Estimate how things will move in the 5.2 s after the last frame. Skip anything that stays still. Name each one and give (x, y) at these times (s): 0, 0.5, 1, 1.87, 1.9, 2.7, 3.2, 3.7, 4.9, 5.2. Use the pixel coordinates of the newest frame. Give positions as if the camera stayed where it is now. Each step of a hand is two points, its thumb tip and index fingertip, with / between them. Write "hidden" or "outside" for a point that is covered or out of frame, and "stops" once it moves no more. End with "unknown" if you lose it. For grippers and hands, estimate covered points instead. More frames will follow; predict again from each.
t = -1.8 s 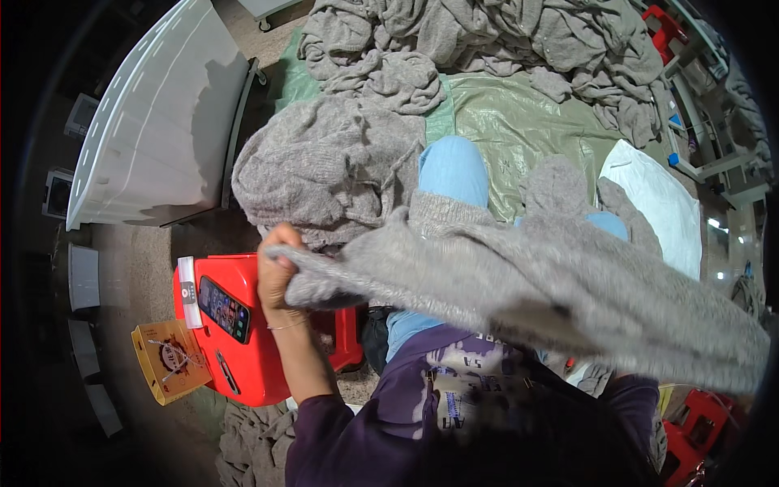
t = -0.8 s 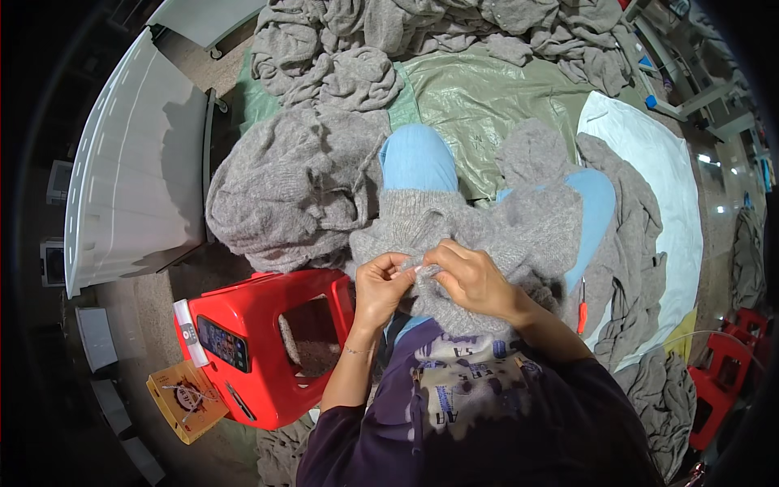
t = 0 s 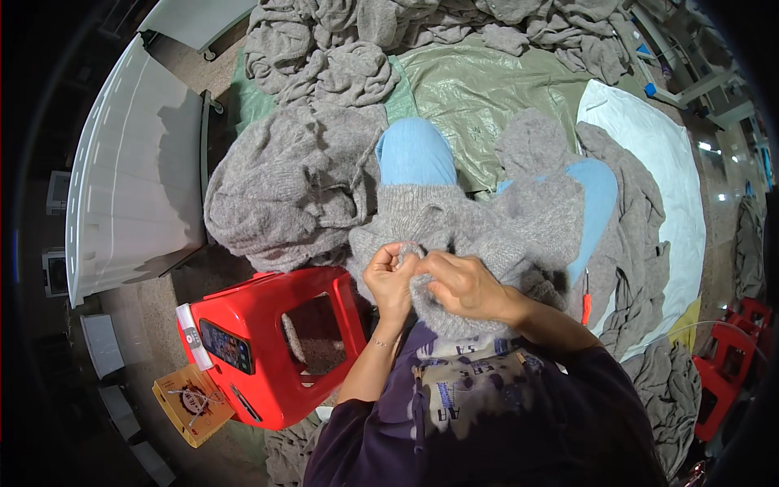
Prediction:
left hand: (411, 252)/(410, 246) (406, 263)/(410, 255) (417, 272)/(412, 260) (402, 257)/(403, 242) (391, 252)/(391, 243) (417, 262)/(413, 257) (420, 259)/(416, 251) (346, 241)/(346, 237) (397, 246)/(398, 249) (409, 253)/(410, 251)
right hand: (435, 286)/(422, 271) (435, 274)/(432, 267) (438, 272)/(433, 261) (452, 252)/(444, 239) (455, 249)/(447, 237) (427, 255)/(429, 251) (429, 246)/(434, 248) (452, 253)/(445, 235) (449, 272)/(434, 266) (435, 266)/(427, 261)

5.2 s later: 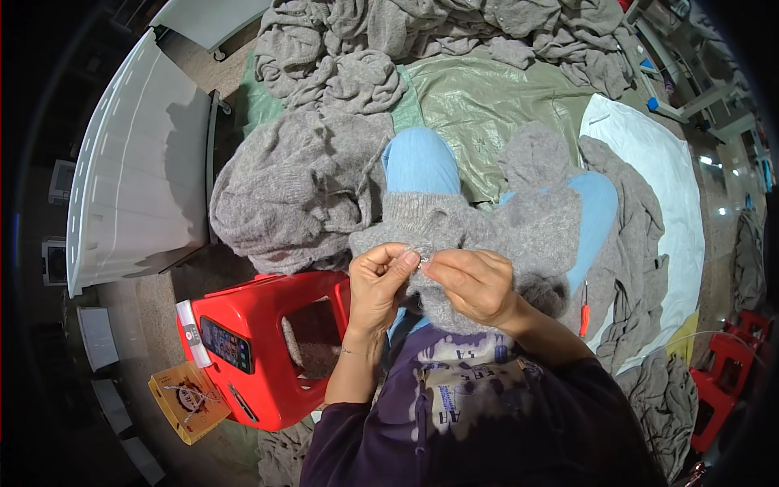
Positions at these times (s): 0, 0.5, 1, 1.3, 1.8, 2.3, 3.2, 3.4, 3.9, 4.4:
grey knit sweater: (469, 237) (467, 236) (469, 236) (470, 237) (470, 236) (469, 237) (457, 247) (465, 243) (468, 237) (458, 252)
left hand: (414, 258)/(414, 256) (414, 271)/(411, 265) (408, 268)/(407, 262) (406, 268)/(409, 263) (404, 267)/(401, 266) (411, 265)/(410, 265) (400, 247)/(405, 248) (420, 251)/(422, 249) (415, 246)/(412, 240) (331, 255)/(340, 249)
right hand: (439, 272)/(432, 266) (440, 277)/(434, 266) (442, 275)/(434, 257) (435, 284)/(435, 268) (440, 274)/(437, 259) (429, 281)/(439, 277) (477, 239)/(470, 218) (438, 253)/(440, 245) (429, 255)/(432, 254) (478, 265)/(480, 245)

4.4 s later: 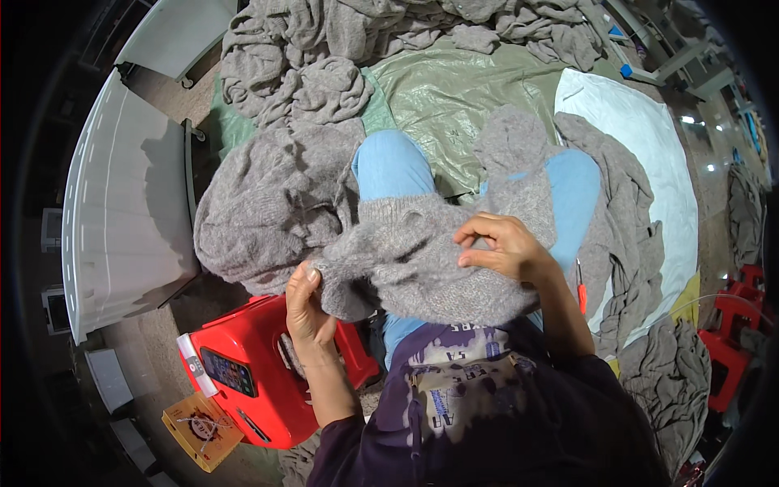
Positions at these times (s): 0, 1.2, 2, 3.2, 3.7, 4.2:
grey knit sweater: (438, 253) (426, 255) (436, 235) (437, 237) (425, 254) (438, 240)
left hand: (312, 272)/(320, 265) (294, 281)/(303, 266) (393, 252)/(397, 257) (399, 266)/(393, 255) (343, 259)/(350, 265) (411, 257)/(406, 247)
right hand: (461, 263)/(461, 242) (429, 248)/(416, 230) (432, 263)/(415, 254) (429, 261)/(423, 252) (478, 242)/(466, 218) (419, 244)/(425, 247)

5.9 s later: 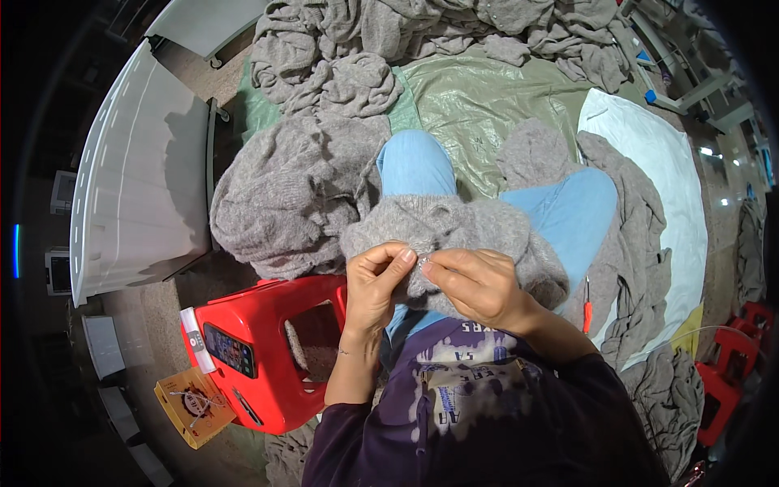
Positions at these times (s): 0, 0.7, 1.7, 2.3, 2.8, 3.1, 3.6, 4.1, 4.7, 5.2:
grey knit sweater: (453, 240) (452, 235) (451, 239) (450, 238) (449, 238) (449, 238) (447, 238) (445, 244) (433, 116) (306, 88)
left hand: (408, 253)/(413, 254) (412, 268)/(403, 262) (406, 271)/(403, 270) (405, 272)/(404, 272) (403, 269)/(401, 260) (406, 268)/(403, 262) (402, 270)/(400, 272) (396, 266)/(354, 206) (334, 49)/(341, 46) (236, 49)/(232, 44)
right hand: (444, 276)/(433, 267) (437, 271)/(432, 263) (425, 279)/(439, 279) (424, 274)/(438, 276) (429, 279)/(427, 271) (429, 279)/(429, 271) (416, 278)/(429, 276) (493, 247)/(498, 223) (591, 31)/(592, 32) (422, 31)/(413, 24)

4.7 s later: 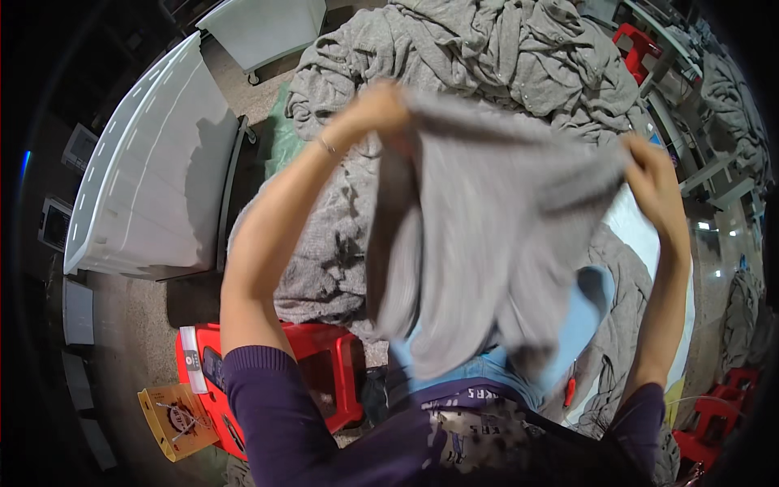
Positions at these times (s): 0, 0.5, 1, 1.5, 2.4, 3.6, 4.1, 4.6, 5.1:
grey knit sweater: (481, 219) (370, 132) stops
grey knit sweater: (323, 231) (323, 231) (298, 243) (385, 282) (430, 284) (437, 292) (497, 312) (482, 347) (456, 344)
left hand: (391, 119)/(397, 116) (292, 85)/(289, 77) (317, 253)/(307, 231) (419, 238)/(422, 222) (455, 329)/(454, 309) (422, 332)/(409, 317) (373, 318)/(377, 306) (412, 353)/(407, 340) (398, 322)/(388, 325)
right hand: (622, 151)/(622, 149) (474, 120)/(466, 110) (486, 319)/(479, 313) (447, 281)/(465, 230) (467, 319)/(468, 297) (480, 323)/(481, 318) (741, 362)/(743, 345) (730, 290)/(728, 279) (575, 398)/(560, 391)

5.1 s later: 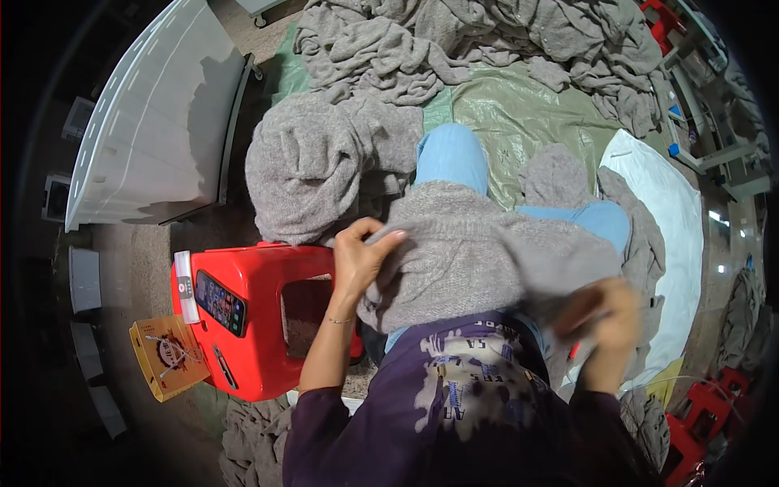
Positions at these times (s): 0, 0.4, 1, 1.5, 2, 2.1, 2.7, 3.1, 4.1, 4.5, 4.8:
grey knit sweater: (463, 253) (456, 233) (451, 237) (453, 235) (458, 234) (457, 234) (451, 234) (451, 233) (444, 246) (451, 230) (451, 229)
left hand: (400, 240)/(389, 244) (447, 268)/(449, 256) (427, 258)/(427, 247) (426, 247)/(427, 241) (426, 254)/(424, 255) (427, 258)/(425, 263) (434, 272)/(431, 260) (435, 270)/(433, 262) (389, 247)/(389, 243) (439, 261)/(437, 250) (440, 255)/(435, 246)
right hand: (594, 330)/(578, 321) (461, 275)/(448, 263) (455, 274)/(449, 261) (441, 287)/(436, 269) (453, 286)/(453, 276) (453, 280)/(454, 273) (452, 280)/(452, 269) (450, 281)/(454, 273) (520, 250)/(521, 237) (448, 254)/(452, 257) (448, 248)/(452, 249)

